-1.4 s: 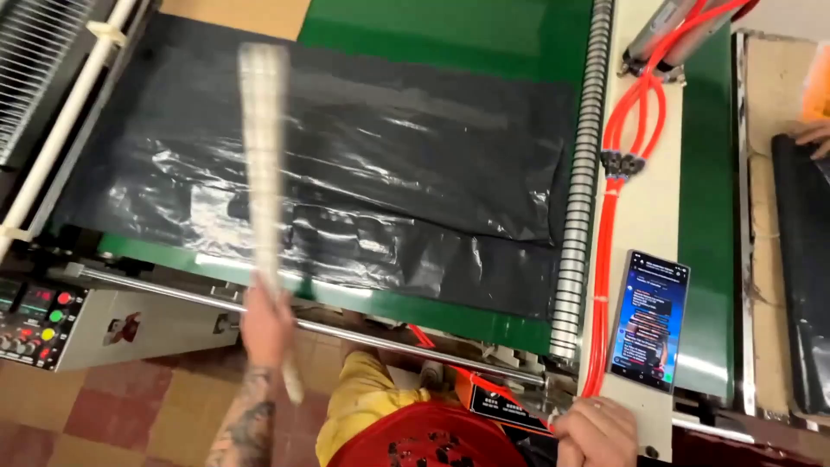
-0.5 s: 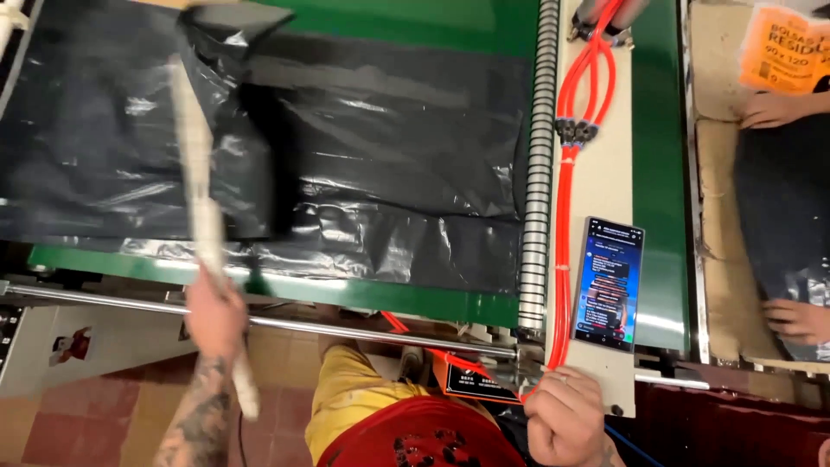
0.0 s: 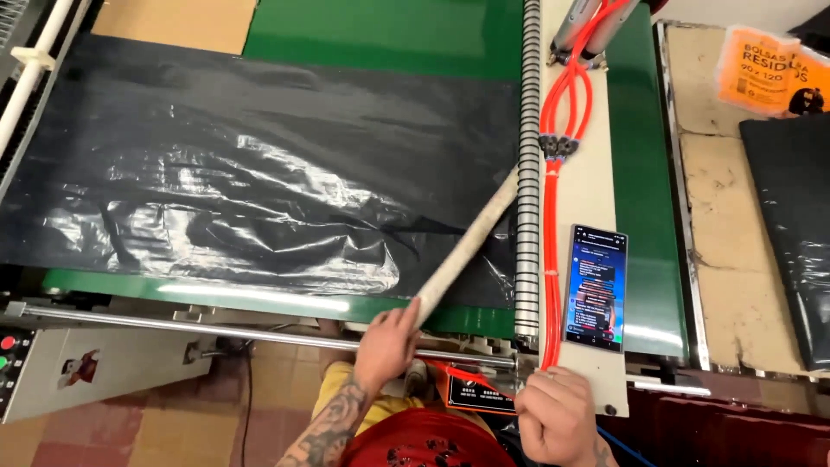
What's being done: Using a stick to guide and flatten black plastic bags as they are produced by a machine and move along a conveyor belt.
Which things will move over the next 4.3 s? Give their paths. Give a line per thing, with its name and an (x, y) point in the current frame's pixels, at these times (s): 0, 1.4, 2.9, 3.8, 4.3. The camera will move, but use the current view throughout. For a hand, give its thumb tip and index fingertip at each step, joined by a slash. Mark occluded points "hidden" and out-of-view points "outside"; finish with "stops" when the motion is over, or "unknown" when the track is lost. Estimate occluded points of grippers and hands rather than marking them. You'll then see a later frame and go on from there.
long white wrapped stick: (444, 278) (358, 277) (201, 260) (237, 237) (120, 299)
left hand: (419, 333)/(417, 298) (360, 322)/(347, 302) (217, 292)/(184, 275) (255, 305)/(222, 285) (126, 291)/(97, 303)
right hand: (536, 401)/(529, 419) (543, 394)/(538, 410) (544, 392)/(537, 410) (538, 393)/(532, 409) (526, 388)/(516, 401)

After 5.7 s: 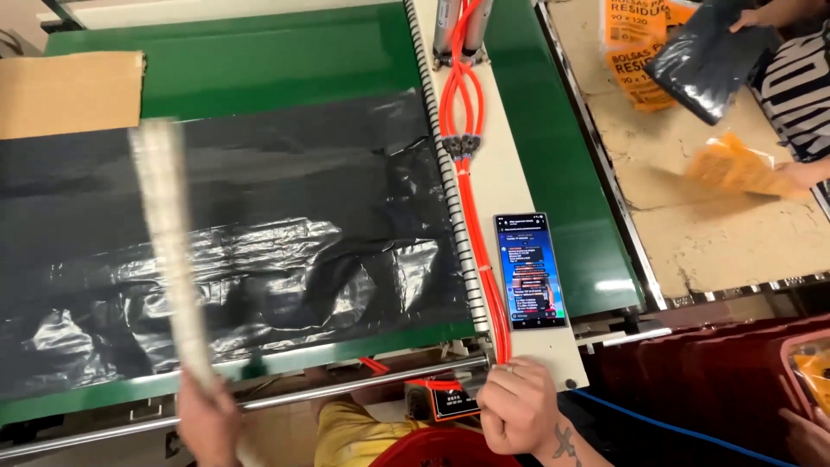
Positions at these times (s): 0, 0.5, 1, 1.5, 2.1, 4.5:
long white wrapped stick: (185, 311) (71, 402) (375, 319) (202, 314) (56, 412) (128, 434)
left hand: (219, 381)/(182, 367) (105, 400)/(58, 425) (386, 354)/(368, 323) (233, 376)/(196, 363) (95, 405)/(45, 433) (95, 407)/(120, 431)

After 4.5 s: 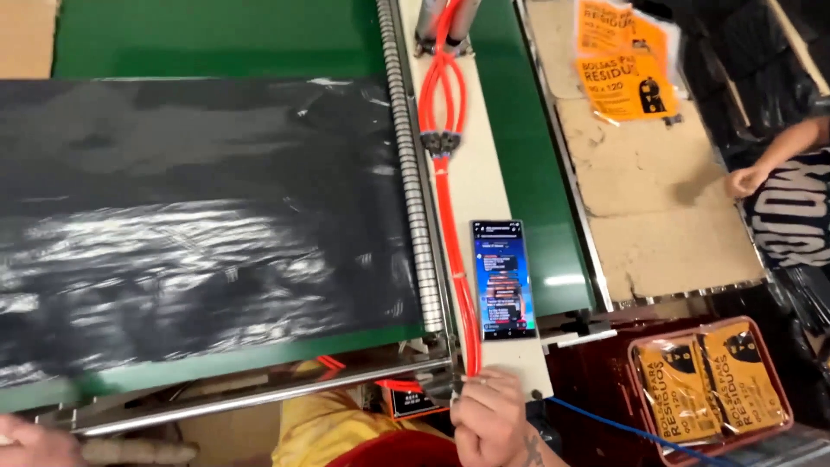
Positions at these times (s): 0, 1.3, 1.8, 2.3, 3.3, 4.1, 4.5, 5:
long white wrapped stick: (39, 444) outside (22, 401) (321, 281) (169, 298) outside (187, 344) (324, 278)
batch of black plastic bags: hidden hidden outside (66, 246) (144, 260) (144, 260) (126, 244) (126, 252)
left hand: outside/(28, 439) (20, 425)/outside (61, 404)/(9, 407) (315, 353)/(295, 322) (188, 372)/(150, 353) (40, 404)/outside (209, 373)/(167, 357) (309, 353)/(288, 321)
right hand: (470, 410)/(468, 429) (558, 356)/(535, 318) unknown

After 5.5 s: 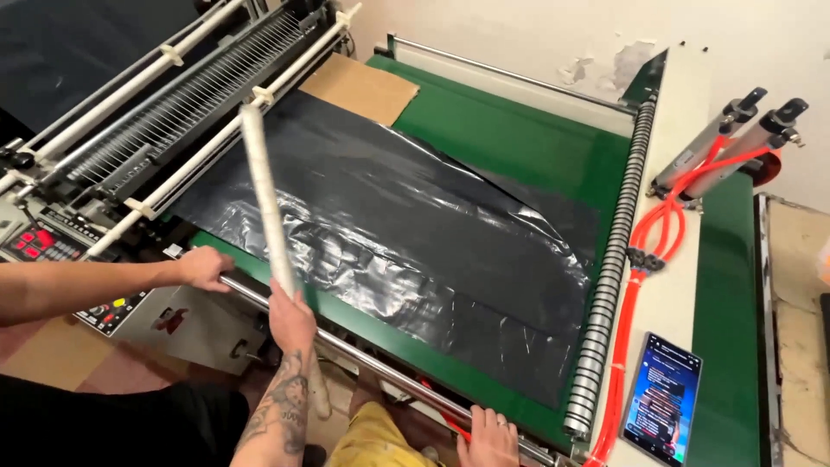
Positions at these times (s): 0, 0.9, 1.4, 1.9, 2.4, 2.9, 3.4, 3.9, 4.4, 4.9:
long white wrapped stick: (278, 253) (482, 355) (465, 322) (292, 235) (355, 283) (512, 353) (333, 250) (259, 246) (485, 355) (392, 285)
batch of black plastic bags: (389, 240) (390, 216) (396, 221) (396, 221) (381, 216) (375, 223) (381, 223) (381, 223) (376, 211) (389, 221)
left hand: (299, 291)/(273, 280) (468, 389)/(463, 354) (432, 370)/(429, 336) (306, 304)/(281, 289) (350, 324)/(337, 300) (472, 395)/(473, 361) (329, 314)/(312, 291) (285, 286)/(258, 279) (474, 390)/(469, 356) (375, 343)/(369, 318)
right hand: (459, 440)/(473, 410) outside outside/(641, 435) outside/(646, 441) outside/(641, 449) outside/(648, 450) (624, 461)/(632, 459) (624, 455)/(636, 456) (617, 456)/(634, 450) (611, 459)/(632, 437)

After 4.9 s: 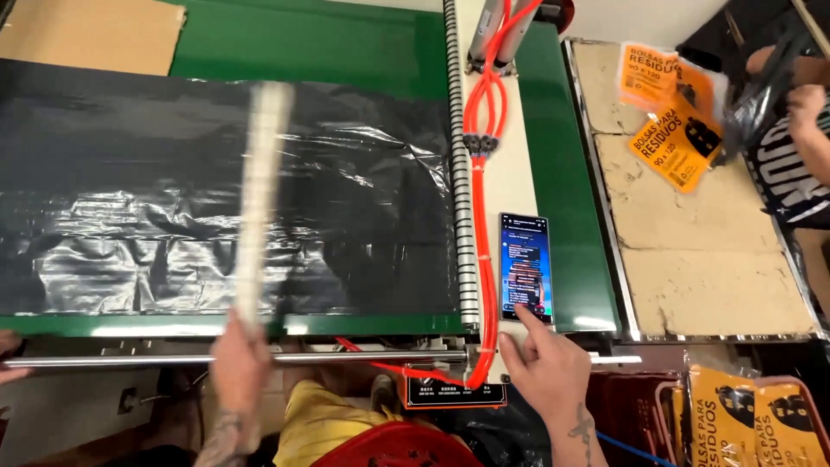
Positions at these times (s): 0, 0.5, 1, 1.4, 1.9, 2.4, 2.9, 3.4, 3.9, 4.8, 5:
long white wrapped stick: (252, 266) (79, 337) (263, 291) (397, 278) (140, 281) (46, 313) (408, 287) (254, 266) (44, 310) (349, 281) (280, 281)
batch of black plastic bags: (214, 195) (214, 195) (202, 198) (205, 199) (205, 221) (205, 221) (220, 198) (214, 197) (214, 197) (201, 207) (221, 207)
left hand: (259, 334)/(241, 312) (112, 342)/(70, 358) (269, 328)/(258, 319) (382, 328)/(370, 295) (183, 332)/(144, 322) (101, 327)/(53, 330) (390, 337)/(380, 304) (261, 332)/(243, 317) (108, 339)/(53, 352) (336, 333)/(325, 301) (274, 338)/(255, 309)
right hand: (505, 335)/(516, 308) (509, 336)/(522, 311) (509, 335)/(523, 307) (541, 377)/(601, 335) (531, 337)/(544, 364) (515, 345)/(531, 374) (522, 353)/(537, 375) (501, 336)/(523, 308) (501, 339)/(521, 314) (405, 389)/(400, 377) (358, 325)/(371, 303)

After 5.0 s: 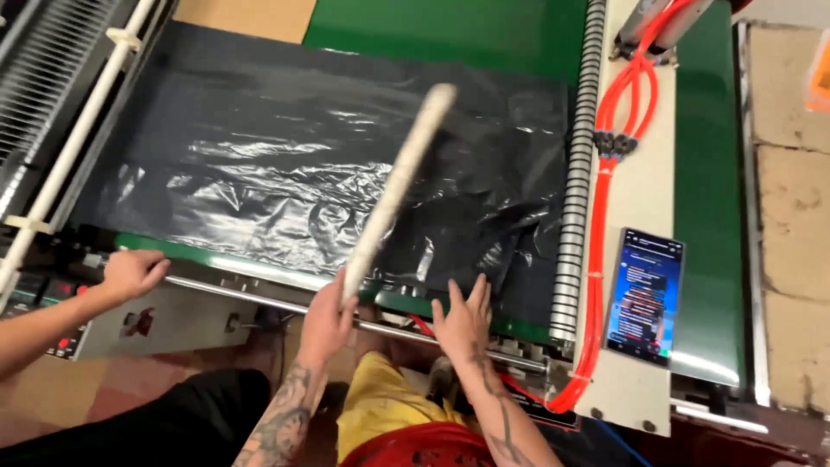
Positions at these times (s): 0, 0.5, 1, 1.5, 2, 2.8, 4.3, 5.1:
long white wrapped stick: (370, 246) (221, 229) (278, 217) (481, 270) (281, 213) (331, 245) (213, 242) (232, 209)
batch of black plastic bags: (331, 169) (351, 187) (354, 165) (358, 156) (341, 160) (329, 154) stops
left hand: (357, 299)/(345, 268) (254, 272)/(223, 262) (289, 274)/(264, 251) (455, 317)/(452, 282) (300, 280)/(274, 260) (336, 286)/(317, 259) (243, 267)/(211, 267) (261, 270)/(231, 261)
right hand: (435, 305)/(451, 286) (441, 300)/(465, 274) (437, 305)/(472, 280) (455, 332)/(459, 335) (414, 345)/(445, 292) (411, 344)/(443, 305) (415, 342)/(444, 306) (408, 361)/(438, 295)

